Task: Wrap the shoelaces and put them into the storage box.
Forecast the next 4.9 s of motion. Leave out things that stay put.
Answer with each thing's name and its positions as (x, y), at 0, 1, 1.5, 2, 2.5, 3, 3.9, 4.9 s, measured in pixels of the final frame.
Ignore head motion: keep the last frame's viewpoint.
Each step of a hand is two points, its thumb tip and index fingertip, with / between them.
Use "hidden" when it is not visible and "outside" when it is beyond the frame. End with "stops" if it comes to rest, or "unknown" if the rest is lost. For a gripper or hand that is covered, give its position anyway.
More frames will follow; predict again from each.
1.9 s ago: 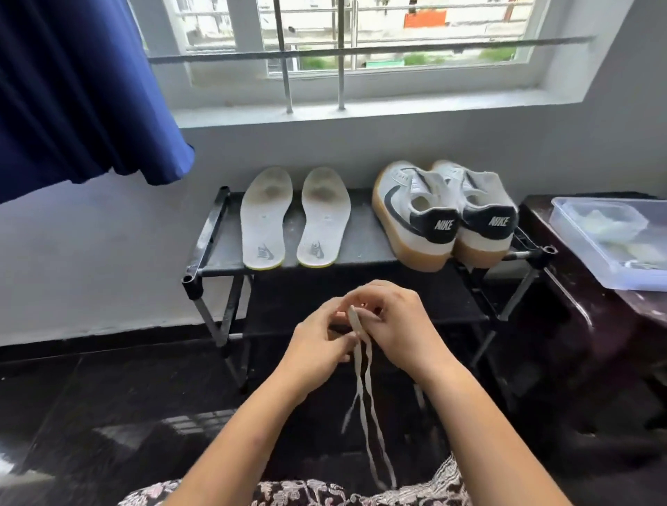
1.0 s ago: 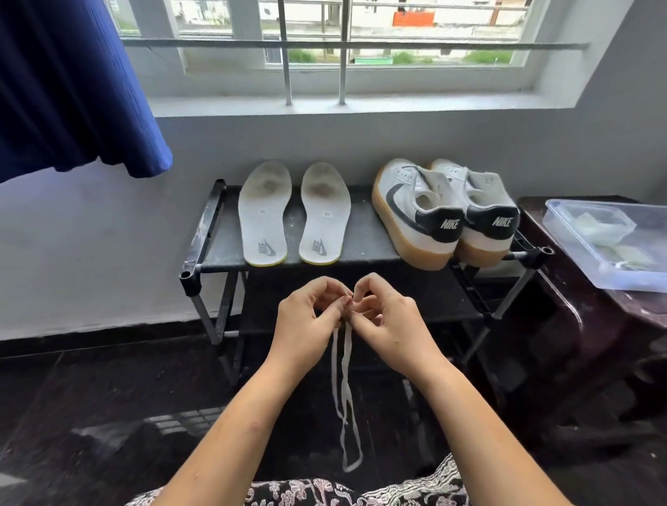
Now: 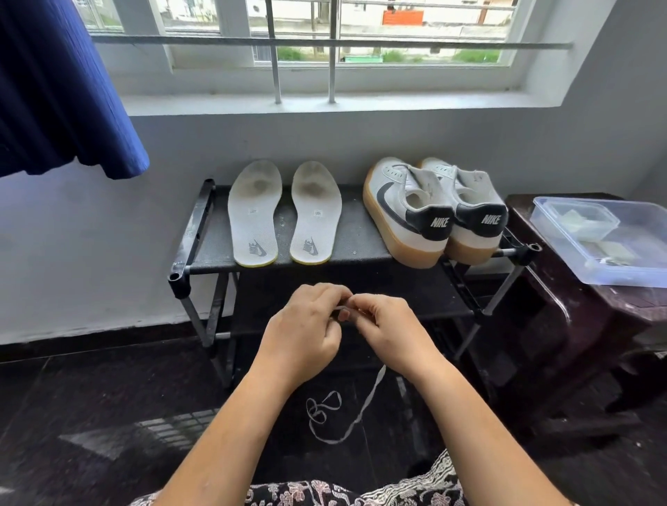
white shoelace: (375, 381) (366, 374) (366, 331) (331, 319) (359, 331) (346, 305) (346, 323) (350, 314)
left hand: (336, 316)/(353, 295) (324, 277)/(330, 288) (356, 303)/(364, 313) (321, 280)/(328, 265) (361, 318)/(382, 323) (344, 290)/(367, 288) (347, 306)/(364, 312) (354, 285)/(370, 306)
right hand: (344, 310)/(340, 318) (324, 318)/(327, 342) (357, 278)/(353, 303) (324, 319)/(331, 339) (356, 286)/(359, 306) (353, 289)/(351, 309) (350, 287)/(350, 309) (359, 282)/(356, 306)

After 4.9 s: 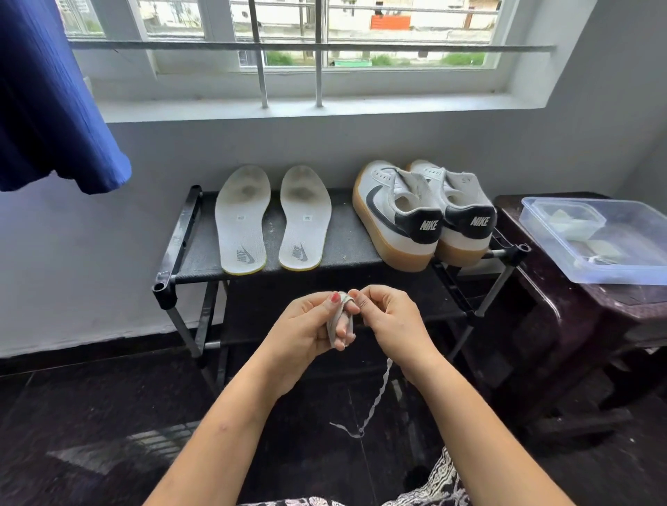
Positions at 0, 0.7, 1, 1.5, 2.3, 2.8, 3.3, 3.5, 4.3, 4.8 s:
white shoelace: (340, 321) (329, 307) (346, 331) (321, 299) (333, 312) (351, 335) (337, 310) (314, 297) (343, 325) (309, 295)
left hand: (343, 292)/(360, 313) (328, 302)/(343, 309) (352, 308)/(370, 328) (318, 278)/(340, 276) (337, 298)/(347, 320) (362, 308)/(375, 339) (333, 284)/(357, 287) (307, 273)/(327, 272) (344, 291)/(364, 319) (294, 270)/(322, 269)
right hand: (348, 288)/(347, 312) (330, 301)/(328, 321) (346, 291)/(353, 308) (333, 305)/(332, 322) (339, 301)/(341, 320) (348, 293)/(349, 308) (345, 298)/(341, 317) (328, 313)/(327, 332) (352, 289)/(351, 307) (323, 319)/(317, 333)

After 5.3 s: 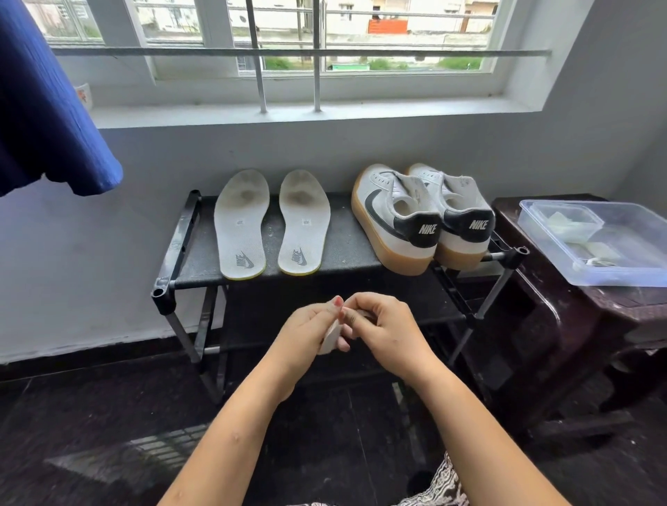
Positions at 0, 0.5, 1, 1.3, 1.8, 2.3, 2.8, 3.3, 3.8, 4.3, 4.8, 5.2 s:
white shoelace: (331, 334) (341, 333) (329, 308) (320, 304) (315, 301) (312, 297) (309, 301) (312, 300) (314, 302) (319, 303) (335, 306) (346, 312)
left hand: (344, 296)/(360, 326) (347, 301)/(370, 325) (324, 282)/(348, 279) (309, 277)/(330, 274) (315, 280)/(327, 278) (319, 283)/(327, 276) (308, 281)/(323, 278) (310, 282)/(323, 280) (304, 280)/(314, 288) (305, 280)/(318, 295) (326, 291)/(346, 308) (339, 295)/(357, 307)
right hand: (339, 308)/(336, 324) (349, 294)/(348, 309) (337, 315)/(328, 327) (330, 325)/(322, 335) (323, 326)/(323, 335) (319, 327)/(322, 327) (316, 318)/(326, 313) (312, 313)/(332, 323) (311, 308)/(315, 317) (308, 313)/(326, 312) (331, 318)/(350, 311) (340, 321)/(334, 310)

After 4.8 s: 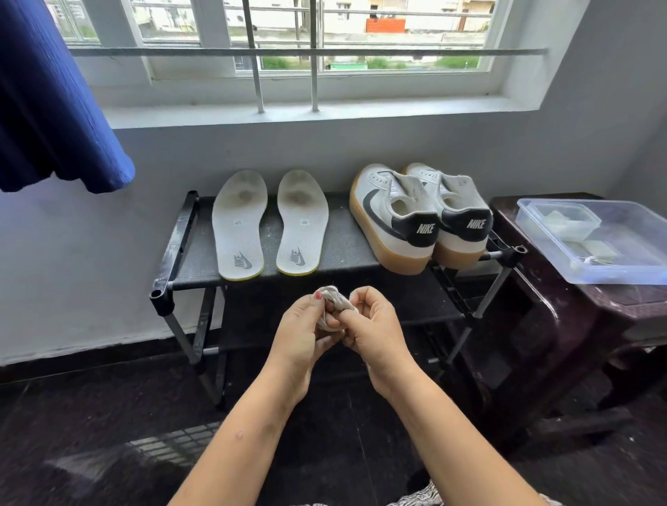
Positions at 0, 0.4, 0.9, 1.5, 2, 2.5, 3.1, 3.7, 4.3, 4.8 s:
white shoelace: (333, 306) (344, 312) (342, 314) (343, 313) (339, 310) (335, 305) (349, 311) (358, 318) (361, 306) (529, 283)
left hand: (324, 291)/(344, 308) (338, 295)/(356, 307) (333, 294)/(343, 323) (335, 295)/(354, 309) (331, 290)/(346, 312) (322, 285)/(349, 302) (339, 294)/(353, 319) (351, 306)/(368, 304) (351, 298)/(366, 293) (527, 279)/(535, 274)
right hand: (329, 318)/(348, 311) (339, 321)/(332, 310) (335, 323)/(326, 319) (331, 320)/(330, 317) (329, 317)/(326, 319) (327, 314)/(327, 304) (349, 315)/(354, 308) (358, 314)/(363, 320) (364, 304)/(367, 290) (543, 277)/(551, 277)

